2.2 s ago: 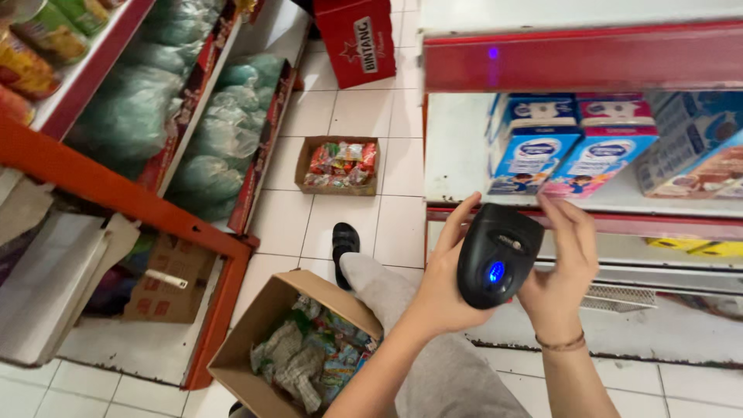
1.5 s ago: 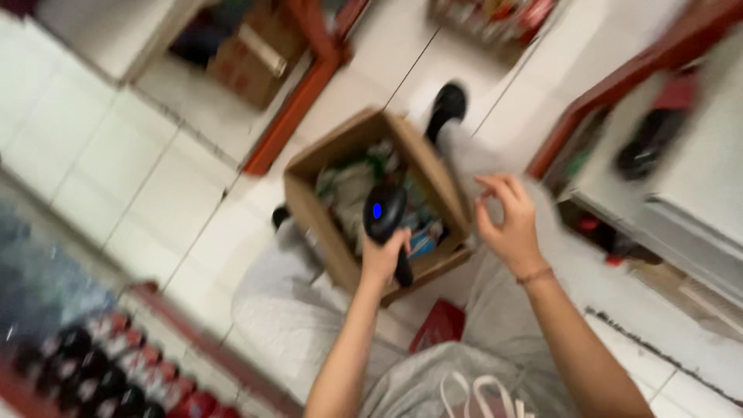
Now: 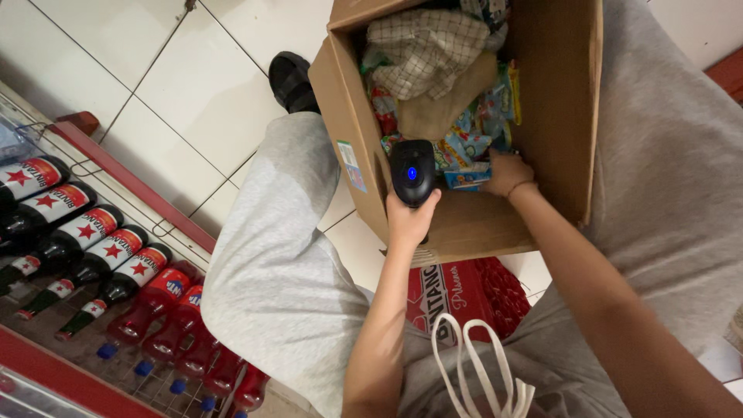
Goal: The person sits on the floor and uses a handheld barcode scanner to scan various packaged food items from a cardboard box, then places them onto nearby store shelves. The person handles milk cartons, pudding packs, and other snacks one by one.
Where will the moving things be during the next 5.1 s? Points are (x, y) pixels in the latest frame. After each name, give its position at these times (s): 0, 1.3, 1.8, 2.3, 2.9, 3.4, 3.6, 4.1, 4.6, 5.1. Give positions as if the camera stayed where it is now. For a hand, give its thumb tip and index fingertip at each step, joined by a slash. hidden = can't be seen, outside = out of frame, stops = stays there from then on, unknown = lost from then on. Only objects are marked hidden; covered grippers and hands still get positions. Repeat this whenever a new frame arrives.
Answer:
black barcode scanner: (412, 172) (504, 184) (551, 280) (549, 280) (584, 221) outside outside hidden outside outside
pink and blue strawberry milk carton: (469, 176) (668, 122) outside outside outside outside hidden hidden hidden hidden
left hand: (436, 190)/(423, 181) (546, 252)/(553, 145) (537, 339)/(544, 273) (561, 336)/(572, 271) (582, 311)/(628, 223) outside unknown
right hand: (482, 189)/(492, 153) (676, 179)/(639, 53) outside outside outside outside unknown

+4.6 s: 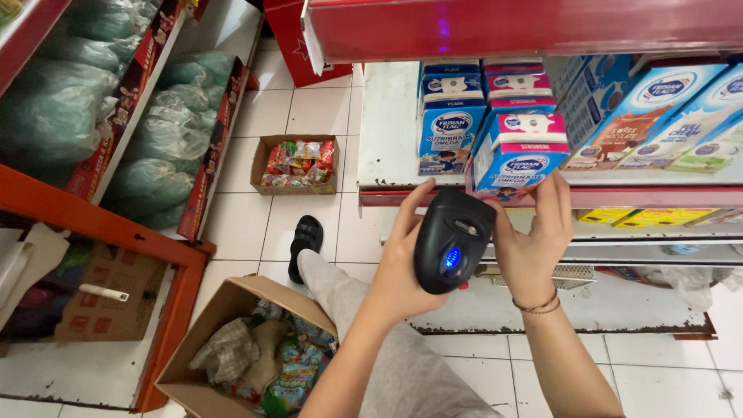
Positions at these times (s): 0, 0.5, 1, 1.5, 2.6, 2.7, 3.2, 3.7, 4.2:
black barcode scanner: (453, 242) (446, 236) (451, 236) (459, 238) (463, 238) (462, 236) (347, 334) outside (274, 409)
pink and blue strawberry milk carton: (519, 160) (526, 156) (529, 145) (539, 142) (537, 127) (538, 131) hidden hidden hidden
blue plain milk carton: hidden hidden hidden hidden hidden hidden hidden (322, 354) (339, 350)
left hand: (457, 276)/(457, 220) (444, 269)/(447, 222) (449, 270)/(448, 225) (459, 271)/(450, 224) (457, 265)/(452, 228) (456, 267)/(455, 227) (365, 352)/(324, 323) (282, 415)/(284, 417) (293, 410)/(292, 415)
right hand: (490, 198)/(533, 163) (488, 195)/(538, 165) (496, 196)/(511, 187) (482, 227)/(504, 188) (480, 217)/(505, 170) (476, 220)/(505, 174) (393, 311)/(387, 274) (330, 361)/(325, 342) (353, 350)/(346, 339)

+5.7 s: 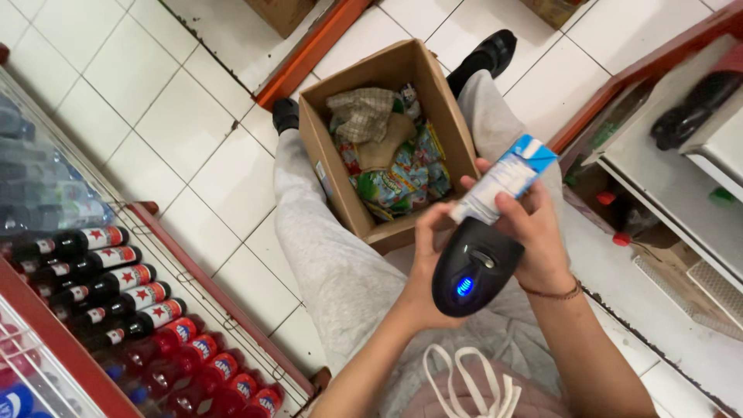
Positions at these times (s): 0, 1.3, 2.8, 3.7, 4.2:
black barcode scanner: (475, 268) (539, 197) outside outside outside
blue plain milk carton: (505, 180) (657, 188) outside outside outside
left hand: (485, 298)/(485, 244) (544, 258)/(580, 187) outside outside outside
right hand: (500, 197)/(499, 164) outside/(656, 109) outside outside outside

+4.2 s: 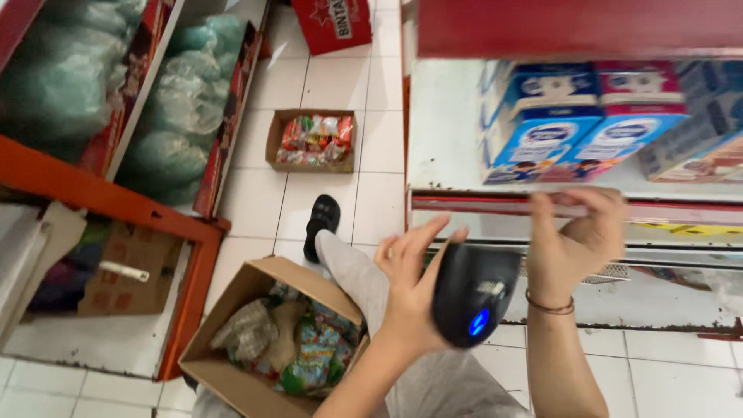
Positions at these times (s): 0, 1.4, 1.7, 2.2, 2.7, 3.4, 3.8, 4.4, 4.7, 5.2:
black barcode scanner: (474, 294) (237, 389) (235, 384) (236, 383) (235, 386) (233, 385) (235, 378) (240, 375) (234, 383) (215, 416)
white Clevo milk carton: hidden hidden hidden hidden hidden hidden hidden (274, 312) (258, 334) (259, 350)
checkered cloth: (246, 331) (289, 315) (296, 314) (322, 345) stops
green plastic bottle: hidden hidden (262, 319) (262, 319) (285, 315) (317, 364) stops
left hand: (472, 299)/(453, 232) (254, 386)/(253, 382) (253, 382)/(251, 377) (254, 382)/(253, 376) (252, 385)/(251, 378) (250, 385)/(247, 380) (254, 381)/(252, 387) (258, 379)/(257, 382) (250, 391)/(247, 365) outside/(227, 385)
right hand: (536, 190)/(564, 194) (294, 315)/(320, 305) (320, 319)/(320, 308) (319, 330)/(297, 305) (298, 336)/(284, 330) (298, 304)/(290, 289) (296, 296)/(289, 284) (287, 319)/(272, 306) (274, 329)/(262, 303) (276, 323)/(272, 303)

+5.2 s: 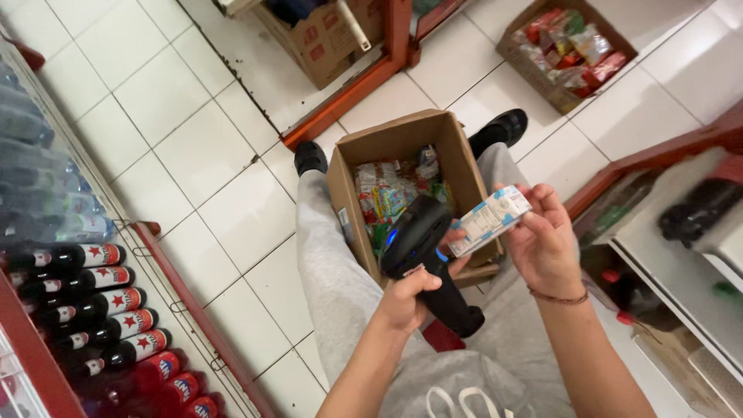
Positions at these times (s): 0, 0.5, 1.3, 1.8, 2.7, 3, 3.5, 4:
black barcode scanner: (420, 242) (520, 342) (595, 374) outside hidden hidden hidden (699, 262)
white Clevo milk carton: (489, 221) (542, 231) (713, 273) outside hidden hidden hidden hidden
left hand: (433, 286)/(443, 225) (541, 350)/(513, 266) (587, 417)/(605, 375) outside unknown
right hand: (526, 212)/(535, 191) (530, 249)/(531, 208) (722, 296)/(717, 219) outside unknown

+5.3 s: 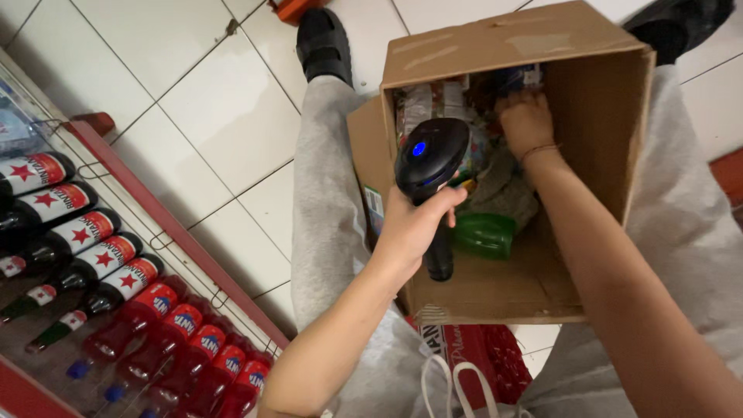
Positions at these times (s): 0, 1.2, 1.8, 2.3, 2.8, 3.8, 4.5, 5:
black barcode scanner: (432, 163) (432, 167) (429, 162) (418, 199) outside hidden hidden hidden
blue plain milk carton: (517, 79) (522, 69) (499, 75) (524, 174) outside hidden hidden hidden
left hand: (460, 194)/(456, 181) (464, 198)/(459, 175) (459, 193)/(447, 190) (458, 216)/(452, 198) outside unknown
right hand: (507, 115)/(506, 111) (501, 64)/(513, 61) (494, 77)/(525, 76) (583, 154)/(531, 140) outside unknown

